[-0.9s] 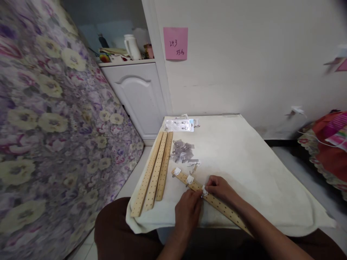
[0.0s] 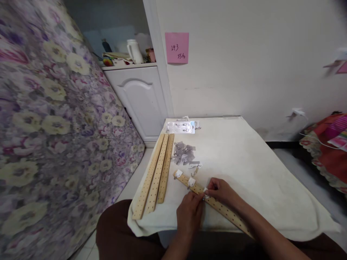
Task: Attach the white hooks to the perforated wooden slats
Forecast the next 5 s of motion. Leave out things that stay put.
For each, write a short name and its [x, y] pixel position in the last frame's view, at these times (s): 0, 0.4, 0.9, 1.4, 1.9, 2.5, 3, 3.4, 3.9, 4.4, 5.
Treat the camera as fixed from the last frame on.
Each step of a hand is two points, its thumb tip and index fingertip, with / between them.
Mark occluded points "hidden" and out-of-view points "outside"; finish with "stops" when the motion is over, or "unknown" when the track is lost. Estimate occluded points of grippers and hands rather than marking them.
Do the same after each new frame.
perforated wooden slat: [215, 204] [215, 204] [215, 204] [215, 204] [214, 204] [209, 200] [209, 199] stops
white adhesive hook: [206, 193] [206, 192] [206, 193] [206, 192] [204, 193] [199, 189] stops
left hand: [200, 202]/[205, 194] [200, 201]/[205, 194] [200, 201]/[204, 193] [199, 202]/[200, 193] [198, 202]/[199, 197] [196, 201]/[197, 196] [197, 199]/[197, 196] [196, 197]/[197, 196] stops
right hand: [207, 192]/[211, 192] [206, 192]/[210, 192] [207, 191]/[210, 190] [225, 217]/[224, 204] [225, 215]/[222, 209] [217, 209]/[215, 204] [216, 198]/[212, 193] [204, 192]/[197, 184] [202, 192]/[197, 185] [201, 191]/[197, 186] [200, 189]/[198, 186]

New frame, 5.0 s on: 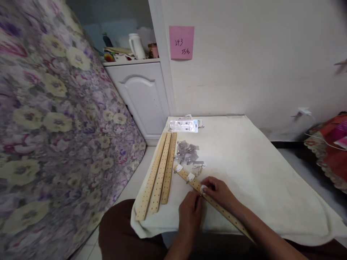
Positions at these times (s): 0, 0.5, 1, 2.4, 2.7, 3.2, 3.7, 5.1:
white adhesive hook: [199, 171] [199, 171] [199, 171] [208, 180] [217, 197] [221, 207] [224, 205] [224, 204]
left hand: [200, 198]/[204, 197] [200, 198]/[204, 197] [200, 198]/[204, 197] [199, 197]/[199, 195] [216, 204]/[210, 198] [218, 209]/[214, 210] [216, 218]/[216, 216] [218, 215]/[222, 206]
right hand: [206, 190]/[203, 186] [205, 189]/[203, 186] [204, 189]/[203, 185] [217, 179]/[213, 182] [227, 200]/[220, 201] [231, 204]/[228, 202] [227, 203]/[226, 201] [227, 202]/[225, 200]

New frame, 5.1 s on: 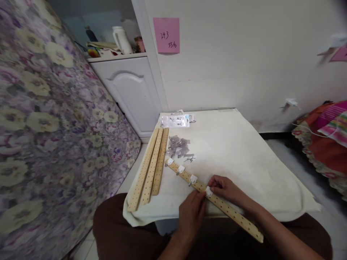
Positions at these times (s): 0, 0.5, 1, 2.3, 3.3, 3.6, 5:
perforated wooden slat: [204, 191] [204, 190] [204, 190] [203, 189] [203, 189] [204, 186] [203, 182]
left hand: [204, 202]/[208, 194] [204, 202]/[208, 194] [204, 201]/[208, 194] [201, 202]/[205, 193] [199, 203]/[201, 193] [198, 203]/[200, 193] [197, 205]/[201, 199]
right hand: [212, 190]/[211, 189] [212, 189]/[210, 189] [209, 192]/[209, 189] [211, 189]/[211, 186] [227, 213]/[222, 202] [228, 207]/[226, 202] [188, 161]/[185, 160]

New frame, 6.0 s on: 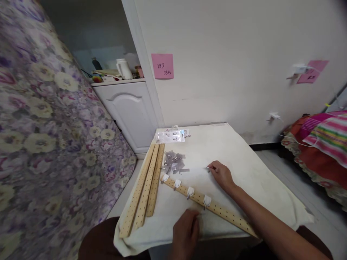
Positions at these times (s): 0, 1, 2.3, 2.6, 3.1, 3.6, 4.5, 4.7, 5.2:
white adhesive hook: [209, 169] [210, 168] [232, 223] [232, 213] [230, 210] stops
left hand: [197, 219]/[200, 217] [197, 219]/[201, 218] [227, 233]/[229, 232] [227, 237]/[230, 233] [224, 232]/[229, 231] [221, 228]/[226, 214] [220, 223]/[227, 211] stops
right hand: [210, 168]/[209, 169] [213, 167]/[210, 168] [231, 218]/[232, 220] [230, 208]/[230, 210] [228, 204]/[227, 207] stops

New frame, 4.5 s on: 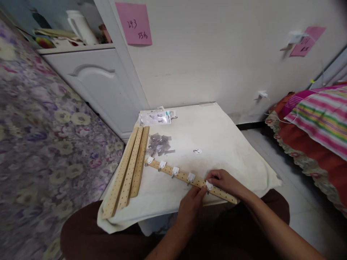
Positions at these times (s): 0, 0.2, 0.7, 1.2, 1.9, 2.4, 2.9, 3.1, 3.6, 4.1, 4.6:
white adhesive hook: [197, 152] [197, 152] [197, 152] [197, 152] [197, 152] [197, 152] [198, 150] [203, 154] [198, 175] [204, 189] [229, 184]
left hand: [201, 198]/[208, 187] [201, 198]/[208, 186] [201, 197]/[209, 187] [203, 197]/[208, 187] [200, 197]/[208, 186] [198, 198]/[204, 187] [197, 199]/[203, 189] [198, 199]/[203, 189] [193, 184]/[197, 181] [201, 190]/[199, 199] [217, 202]/[220, 210]
right hand: [209, 181]/[208, 185] [209, 181]/[208, 185] [209, 181]/[208, 184] [209, 185]/[207, 185] [209, 186]/[206, 183] [204, 159]/[202, 154] [200, 151]/[200, 152] [207, 154]/[203, 156] [199, 181]/[197, 170] [204, 185]/[204, 185] [228, 181]/[228, 182]

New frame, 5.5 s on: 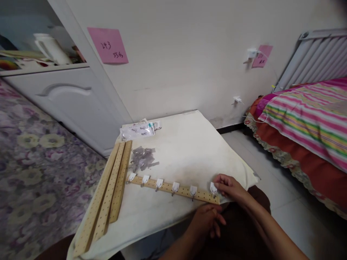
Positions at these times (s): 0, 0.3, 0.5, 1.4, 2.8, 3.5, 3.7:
left hand: [218, 209]/[222, 209] [218, 207]/[222, 206] [218, 208]/[221, 206] [206, 218]/[213, 202] [207, 215]/[212, 196] stops
right hand: [213, 184]/[216, 187] [211, 183]/[213, 186] [211, 185]/[214, 188] [212, 187]/[213, 189] [213, 189]/[215, 191] [213, 193]/[213, 191] [212, 193]/[213, 192]

